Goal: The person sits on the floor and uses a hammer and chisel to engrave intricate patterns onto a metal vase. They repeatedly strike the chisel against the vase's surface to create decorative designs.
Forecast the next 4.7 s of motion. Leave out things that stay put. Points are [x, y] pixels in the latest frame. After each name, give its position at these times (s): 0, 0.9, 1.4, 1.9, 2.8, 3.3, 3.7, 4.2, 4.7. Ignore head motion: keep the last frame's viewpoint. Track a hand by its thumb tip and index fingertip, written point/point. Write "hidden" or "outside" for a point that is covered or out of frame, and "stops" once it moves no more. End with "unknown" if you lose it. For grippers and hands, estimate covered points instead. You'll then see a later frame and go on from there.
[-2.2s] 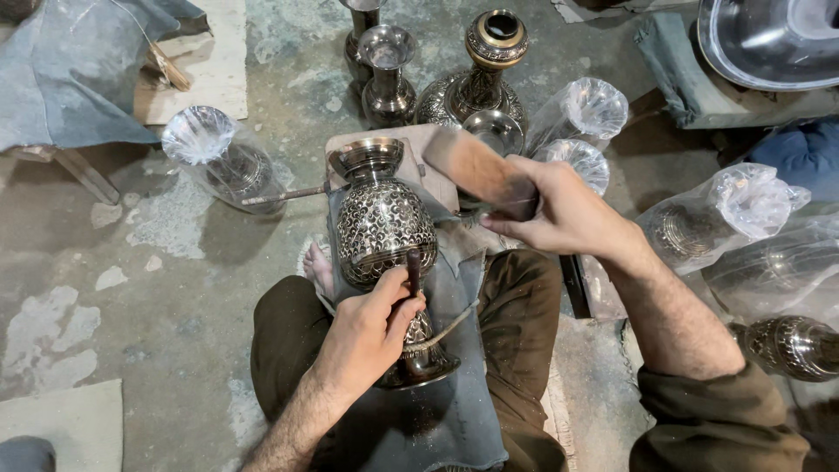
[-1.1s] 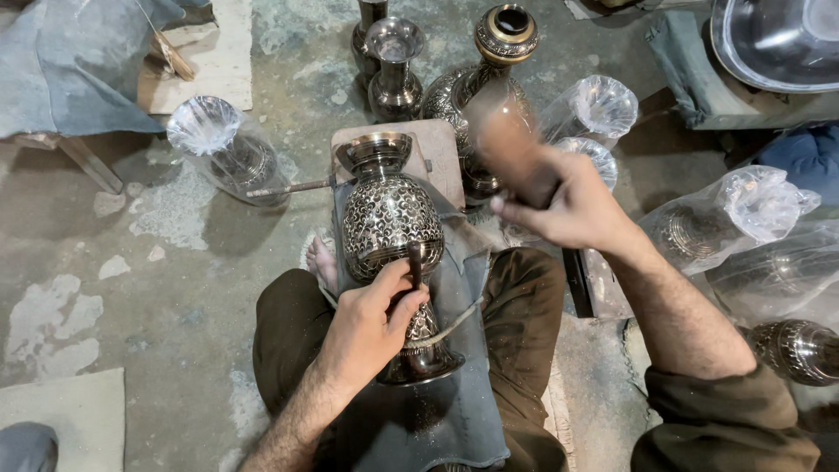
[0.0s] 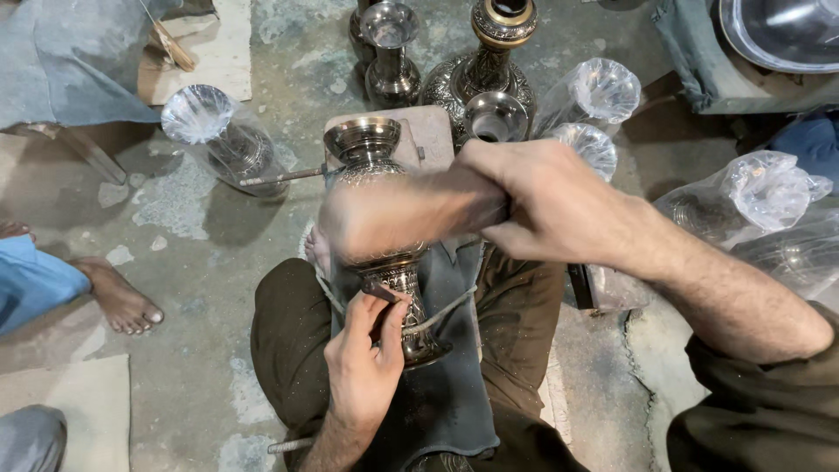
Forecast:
wooden mallet stick: [452, 203] [461, 175] [489, 216] [505, 229] [474, 396] [466, 409] [486, 325] [545, 299] [499, 255]
small metal chisel: [383, 290] [382, 293] [394, 298] [365, 296] [373, 340] [356, 295] [379, 321] [342, 303] [379, 296]
engraved metal vase: [381, 243] [381, 243] [381, 243] [381, 243] [385, 242] [372, 235] [362, 236] stops
left hand: [400, 307]/[387, 292] [397, 310]/[383, 292] [400, 310]/[386, 295] [384, 310]/[378, 294] [371, 353]/[367, 339] [364, 310]/[373, 300] [376, 334]/[385, 319] [353, 320]/[353, 300] [393, 316]/[389, 300]
right hand: [496, 222]/[477, 187] [487, 217]/[475, 185] [498, 218]/[488, 196] [526, 250]/[511, 210] [473, 387]/[469, 354] [462, 388]/[449, 354] [461, 365]/[463, 323] [502, 326]/[510, 307] [474, 332]/[481, 291]

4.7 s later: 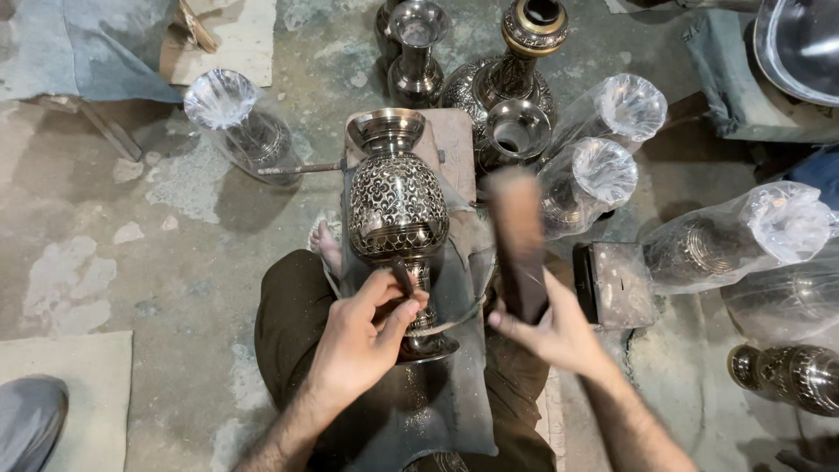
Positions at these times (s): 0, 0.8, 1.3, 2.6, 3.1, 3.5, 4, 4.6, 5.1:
wooden mallet stick: [520, 252] [463, 188] [477, 204] [502, 251] [484, 244] [475, 266] [489, 236] [496, 243] [496, 231]
small metal chisel: [404, 282] [395, 287] [394, 294] [399, 312] [394, 320] [400, 309] [403, 305] [407, 304] [410, 304]
left hand: [416, 302]/[413, 287] [407, 308]/[391, 280] [404, 314]/[394, 291] [403, 335]/[395, 310] [404, 342]/[390, 320] [403, 334]/[397, 306] [402, 331]/[397, 298] [405, 333]/[400, 303] [406, 335]/[403, 306]
right hand: [491, 324]/[500, 286] [516, 229]/[509, 205] [527, 228]/[524, 207] [543, 264]/[530, 229] [526, 272]/[517, 239] [487, 300]/[489, 270] [490, 277]/[490, 249] [501, 272]/[497, 254] [488, 268]/[493, 251]

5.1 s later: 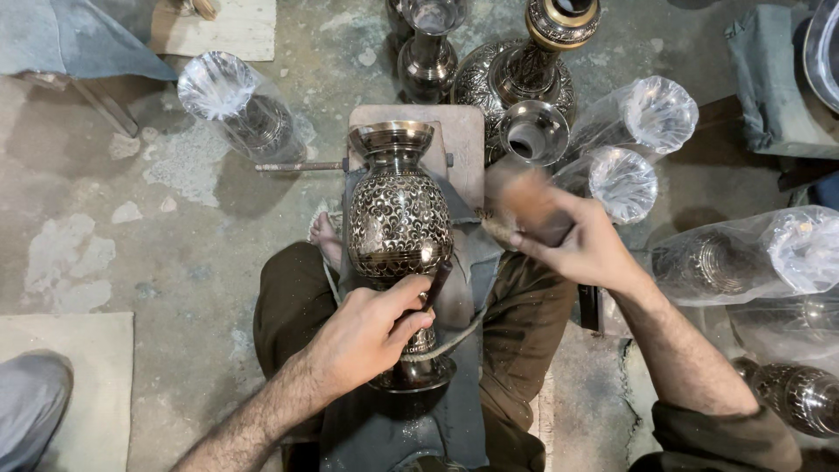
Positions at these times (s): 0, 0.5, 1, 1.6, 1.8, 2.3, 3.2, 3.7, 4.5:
wooden mallet stick: [534, 210] [529, 222] [534, 244] [521, 238] [508, 208] [488, 196] [500, 214] [505, 218] [515, 220]
small metal chisel: [437, 286] [440, 288] [444, 290] [408, 301] [397, 300] [402, 300] [406, 302] [421, 278] [427, 277]
left hand: [430, 320]/[428, 288] [432, 321]/[434, 289] [433, 323]/[438, 293] [418, 321]/[412, 291] [413, 318]/[403, 297] [411, 320]/[404, 292] [412, 325]/[411, 293] [421, 310]/[417, 280] [424, 315]/[423, 278]
right hand: [521, 250]/[528, 232] [534, 264]/[535, 243] [544, 273]/[540, 241] [546, 257]/[543, 231] [528, 216]/[515, 195] [511, 192]/[479, 180] [548, 227]/[520, 202] [521, 252]/[532, 216] [526, 242]/[527, 221]

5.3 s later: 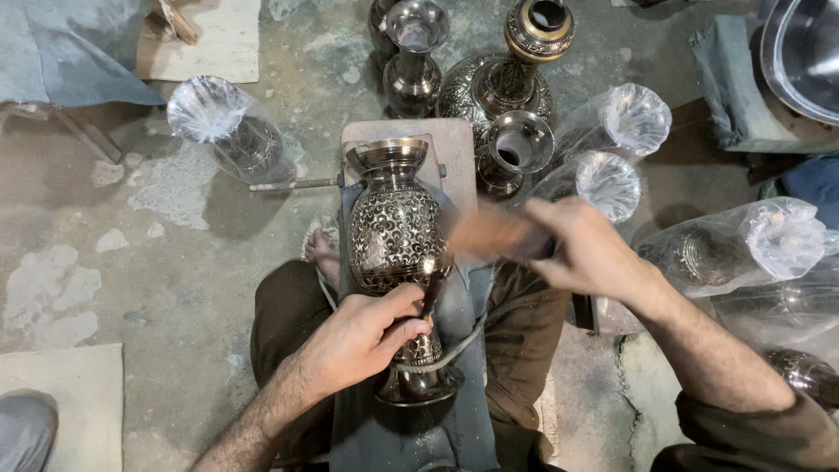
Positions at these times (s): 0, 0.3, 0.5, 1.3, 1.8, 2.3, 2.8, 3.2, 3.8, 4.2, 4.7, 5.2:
wooden mallet stick: [511, 235] [524, 222] [528, 254] [531, 259] [508, 232] [539, 259] [525, 276] [500, 265] [558, 250] [529, 280] [536, 283] [557, 260]
small metal chisel: [431, 291] [436, 292] [437, 297] [444, 295] [426, 298] [472, 311] [470, 312] [455, 300] [457, 303] [459, 307] [463, 310] [436, 293]
left hand: [427, 328]/[423, 302] [430, 329]/[428, 301] [430, 328]/[431, 301] [430, 322]/[437, 296] [427, 327]/[426, 301] [450, 337]/[469, 314] [449, 335]/[463, 309] [439, 328]/[449, 302] [439, 331]/[449, 304] [439, 333]/[454, 304] [440, 331]/[461, 311] [428, 323]/[441, 294]
right hand: [517, 258]/[517, 229] [532, 269]/[523, 243] [532, 271]/[526, 248] [553, 274]/[542, 245] [536, 255]/[532, 223] [510, 291]/[523, 272] [534, 296]/[535, 269] [503, 288]/[504, 262] [528, 286]/[531, 265] [526, 293]/[535, 279] [532, 300]/[541, 286] [532, 307]/[542, 271]

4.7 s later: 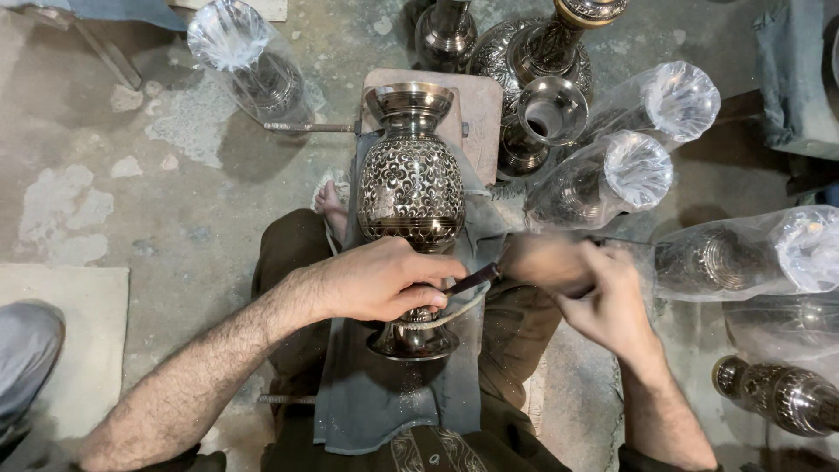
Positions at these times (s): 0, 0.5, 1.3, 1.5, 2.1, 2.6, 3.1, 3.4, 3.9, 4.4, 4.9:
wooden mallet stick: [553, 265] [580, 243] [487, 199] [484, 201] [502, 94] [469, 81] [476, 190] [481, 162] [503, 184] [495, 170] [450, 166]
small metal chisel: [471, 281] [444, 260] [412, 264] [413, 263] [396, 259] [401, 256] [407, 253] [407, 247] [410, 256] [380, 266] [377, 280]
left hand: [441, 300]/[467, 281] [430, 290]/[448, 261] [417, 292]/[417, 265] [416, 293]/[418, 263] [407, 288]/[405, 260] [406, 284]/[407, 256] [410, 280]/[412, 253] [410, 282]/[411, 247] [411, 282]/[412, 247] [396, 290]/[392, 265] [390, 297]/[383, 280]
right hand: [546, 282]/[557, 268] [545, 289]/[561, 252] [523, 222]/[511, 191] [513, 218]/[499, 178] [494, 203]/[494, 166] [483, 181]/[460, 153] [507, 191]/[494, 164] [524, 192]/[510, 169] [522, 198]/[505, 167] [535, 191]/[513, 154] [469, 152]/[439, 157]

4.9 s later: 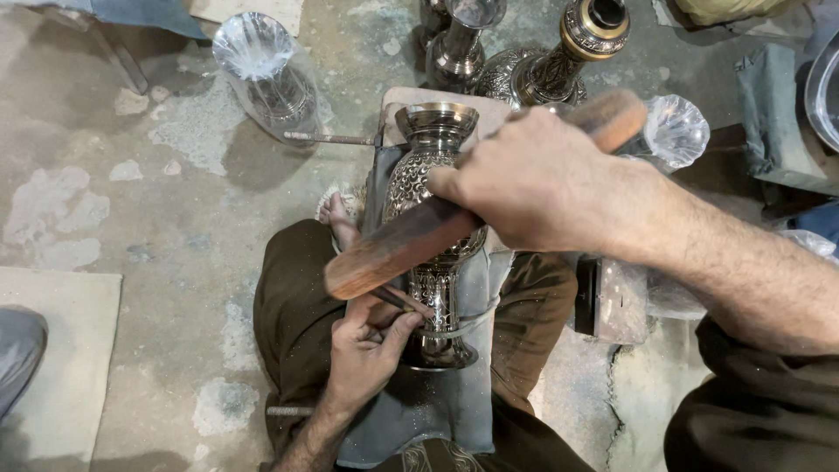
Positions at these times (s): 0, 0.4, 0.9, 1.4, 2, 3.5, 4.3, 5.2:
wooden mallet stick: [478, 199] [486, 185] [463, 198] [451, 204] [414, 202] [508, 186] [494, 189] [481, 178]
small metal chisel: [401, 300] [386, 294] [392, 294] [391, 287] [384, 288] [405, 267] [406, 264] [411, 262]
left hand: [413, 316]/[407, 300] [413, 313]/[401, 297] [408, 313]/[399, 292] [406, 310]/[401, 289] [406, 312]/[399, 292] [416, 282]/[405, 258] [419, 281]/[410, 257] [425, 283]/[419, 262]
right hand: [497, 188]/[468, 191] [494, 189]/[473, 174] [462, 191]/[436, 181] [466, 200]/[440, 190] [471, 202]/[446, 194] [497, 188]/[481, 172] [518, 184]/[488, 152] [512, 190]/[498, 162]

